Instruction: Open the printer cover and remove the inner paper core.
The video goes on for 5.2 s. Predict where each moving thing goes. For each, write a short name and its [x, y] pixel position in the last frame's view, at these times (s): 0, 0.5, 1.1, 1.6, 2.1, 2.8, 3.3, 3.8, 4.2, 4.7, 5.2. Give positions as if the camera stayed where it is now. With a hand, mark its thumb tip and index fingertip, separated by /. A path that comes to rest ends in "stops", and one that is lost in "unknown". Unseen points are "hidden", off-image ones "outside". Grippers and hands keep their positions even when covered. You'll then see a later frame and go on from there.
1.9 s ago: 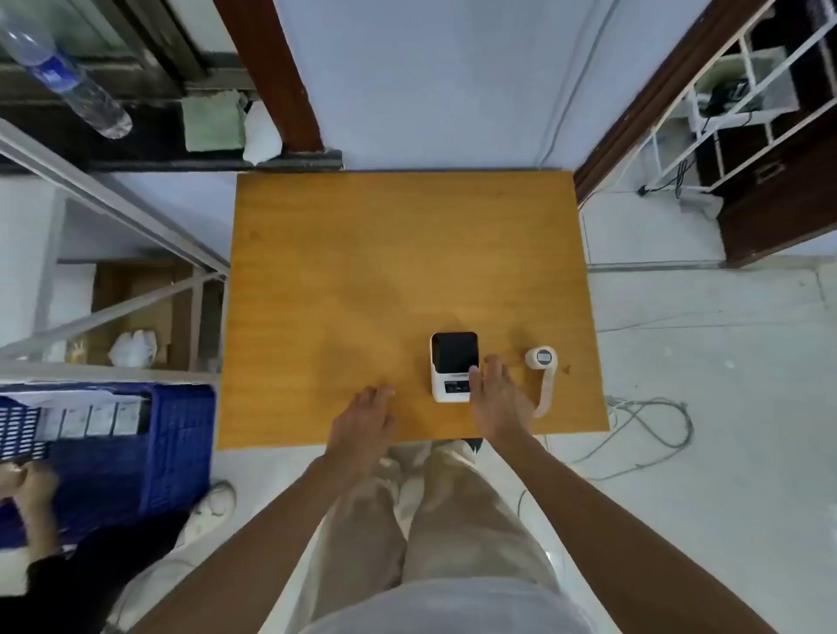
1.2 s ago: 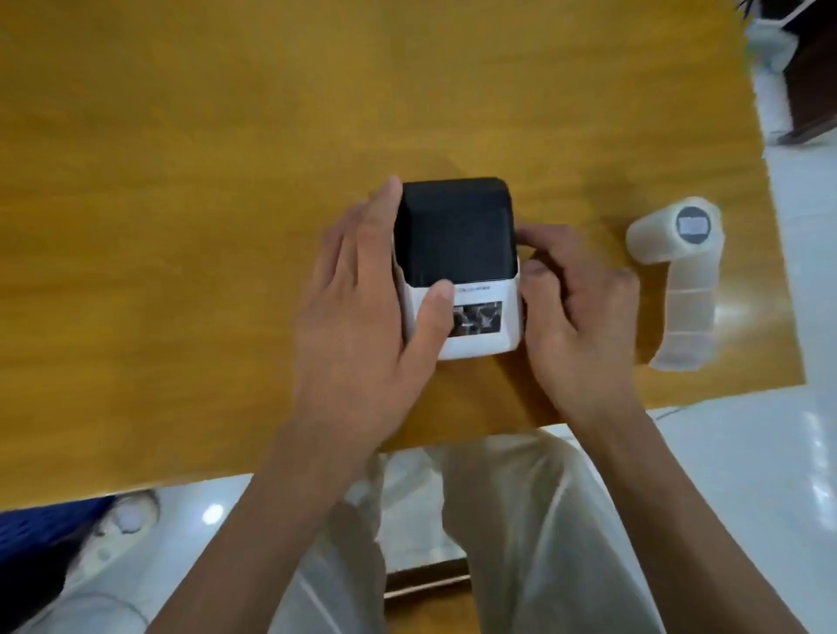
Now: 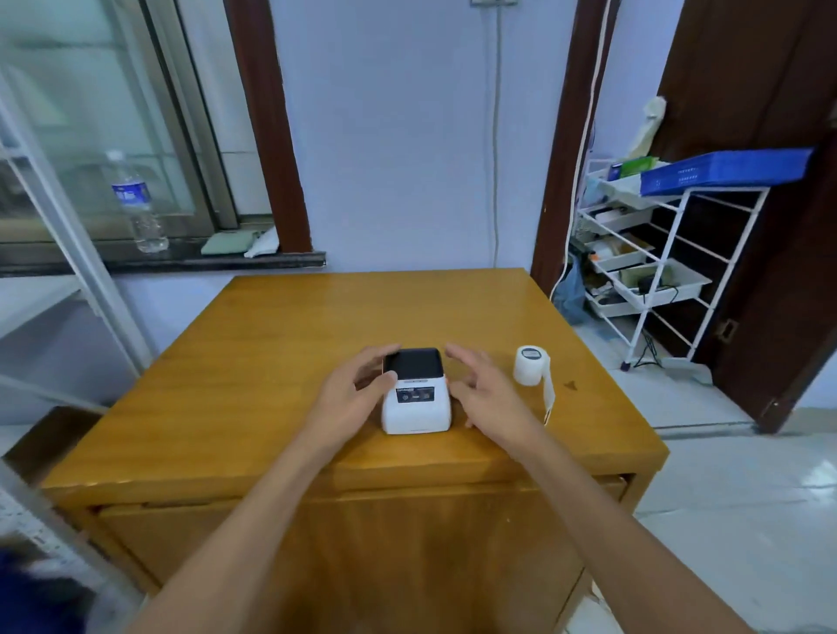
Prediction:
left hand: [392, 372]/[402, 344] [390, 369]/[397, 347] [393, 371]/[399, 350] [385, 375]/[398, 349] [385, 375]/[398, 346] [383, 373]/[398, 346] [414, 387]/[370, 329] [415, 389]/[372, 331] [415, 392]/[373, 334] [416, 393]/[382, 331] [415, 390]/[392, 341]
right hand: [452, 380]/[442, 340] [447, 389]/[438, 347] [443, 400]/[424, 347] [442, 405]/[417, 344] [440, 405]/[416, 348] [430, 373]/[427, 344] [421, 374]/[433, 339] [422, 361]/[434, 341] [421, 327]/[432, 348] [418, 310]/[435, 366] [422, 321]/[450, 368]

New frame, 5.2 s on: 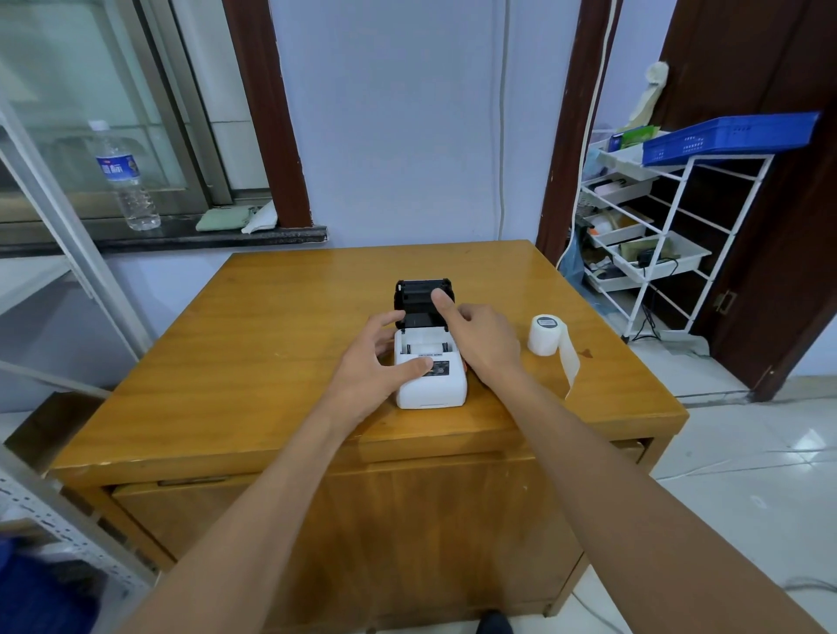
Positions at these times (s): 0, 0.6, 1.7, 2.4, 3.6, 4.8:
small white paper core: [426, 348] [426, 348] hidden [424, 334] [460, 323] [486, 331]
left hand: [432, 360]/[406, 312] [423, 350]/[419, 345] [400, 337]/[415, 351] [404, 335]/[408, 333] [403, 338]/[413, 314] [400, 341]/[399, 309]
right hand: [436, 291]/[465, 338] [439, 309]/[437, 329] [425, 348]/[429, 354] [429, 329]/[425, 329] [457, 329]/[457, 314] [489, 337]/[498, 337]

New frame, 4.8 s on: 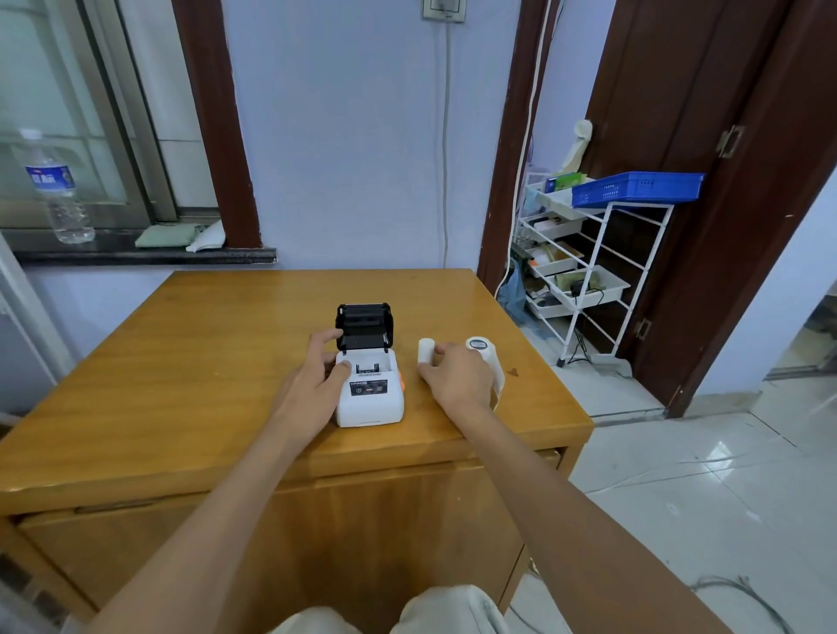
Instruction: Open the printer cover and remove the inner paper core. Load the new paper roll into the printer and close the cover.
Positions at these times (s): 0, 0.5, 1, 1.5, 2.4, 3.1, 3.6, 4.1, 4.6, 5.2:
white label paper roll: [480, 350] [481, 352] [482, 353] [482, 356] [431, 380] [333, 499] [370, 469] [389, 487] [391, 521] [403, 516]
left hand: [342, 360]/[342, 330] [345, 359]/[340, 329] [344, 360]/[332, 332] [343, 360]/[332, 336] [367, 389]/[367, 385] [338, 487]/[345, 485] [368, 458]/[384, 460] [381, 481]/[407, 471] [392, 502]/[405, 489] [401, 501]/[418, 490]
right hand: [427, 357]/[437, 357] [448, 338]/[456, 317] [465, 367]/[492, 347] [470, 369]/[491, 374] [421, 405]/[439, 387] [412, 480]/[433, 489] [418, 474]/[396, 470] [387, 521]/[377, 469] [375, 554]/[375, 500] [390, 547]/[383, 480]

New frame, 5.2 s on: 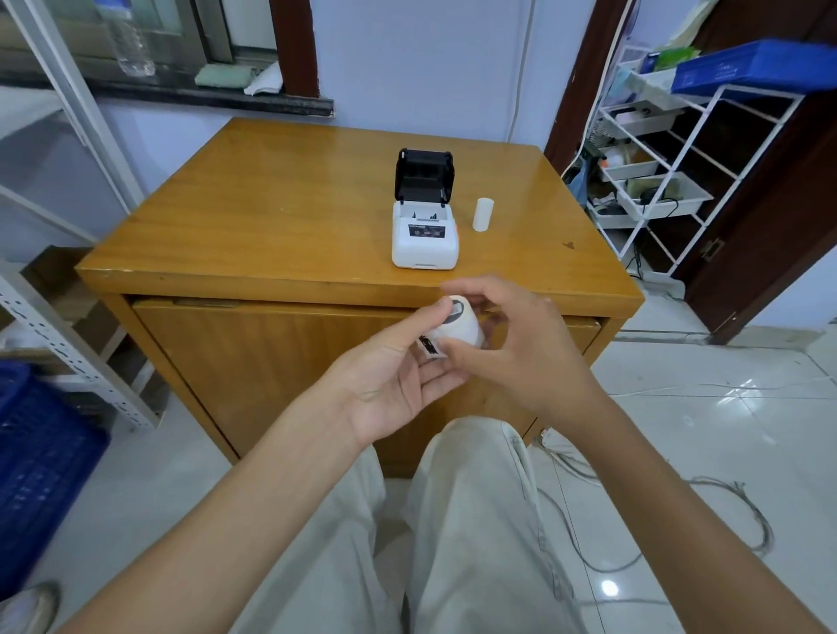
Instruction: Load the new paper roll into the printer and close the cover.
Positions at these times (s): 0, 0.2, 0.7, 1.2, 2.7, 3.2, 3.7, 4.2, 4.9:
white label paper roll: [455, 324] [456, 343] [452, 301] [462, 300] [427, 208] [425, 217] [424, 217] [422, 218] [414, 212]
left hand: [457, 306]/[468, 312] [467, 323]/[479, 337] [445, 281]/[470, 296] [449, 281]/[472, 295] [406, 219]/[404, 221] [411, 221]/[404, 220] [411, 223]/[404, 219] [413, 220]/[400, 191] [411, 222]/[396, 185]
right hand: [442, 344]/[440, 292] [458, 354]/[463, 312] [440, 337]/[460, 286] [448, 319]/[465, 284] [432, 211]/[430, 198] [428, 215]/[424, 204] [424, 213]/[426, 204] [434, 196]/[429, 208] [425, 201]/[434, 204]

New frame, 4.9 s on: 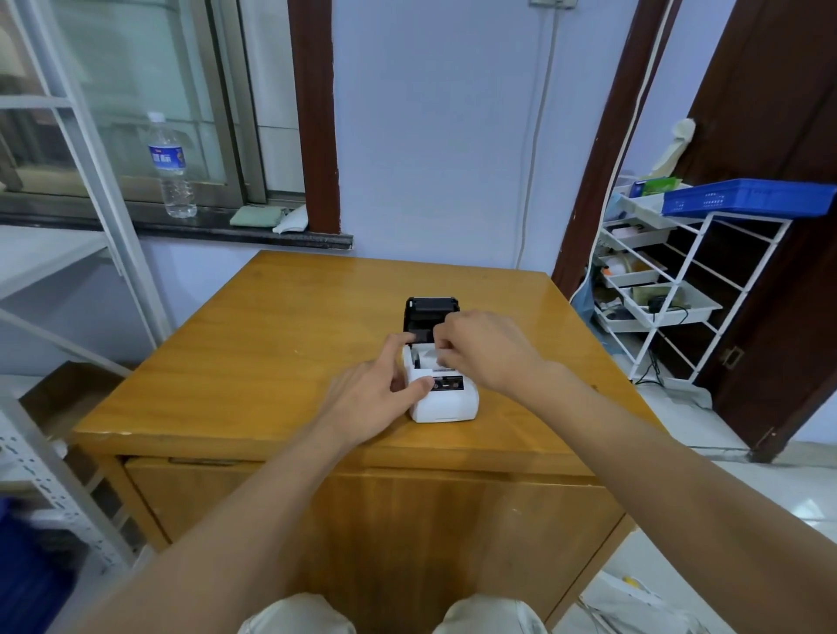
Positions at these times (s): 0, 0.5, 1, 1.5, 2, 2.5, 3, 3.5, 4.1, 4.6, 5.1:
white label printer with black cover: [439, 367] [433, 364] [439, 363] [440, 373] [439, 377] [440, 379] [441, 378] [439, 378] [431, 380] stops
left hand: [427, 375]/[411, 334] [421, 364]/[413, 333] [432, 379]/[393, 325] [434, 378]/[394, 327] [426, 367]/[400, 339] [415, 359]/[404, 337] [391, 358]/[407, 407] [415, 363]/[407, 337] [413, 363]/[402, 342] [423, 376]/[406, 336] [418, 378]/[405, 341]
right hand: [441, 351]/[450, 356] [467, 399]/[468, 396] [465, 314]/[458, 259] [454, 341]/[439, 327] [453, 341]/[441, 344] [440, 356]/[448, 347] [439, 360]/[457, 360] [437, 358]/[452, 357] [452, 346]/[450, 333] [454, 372]/[463, 336] [451, 375]/[461, 334]

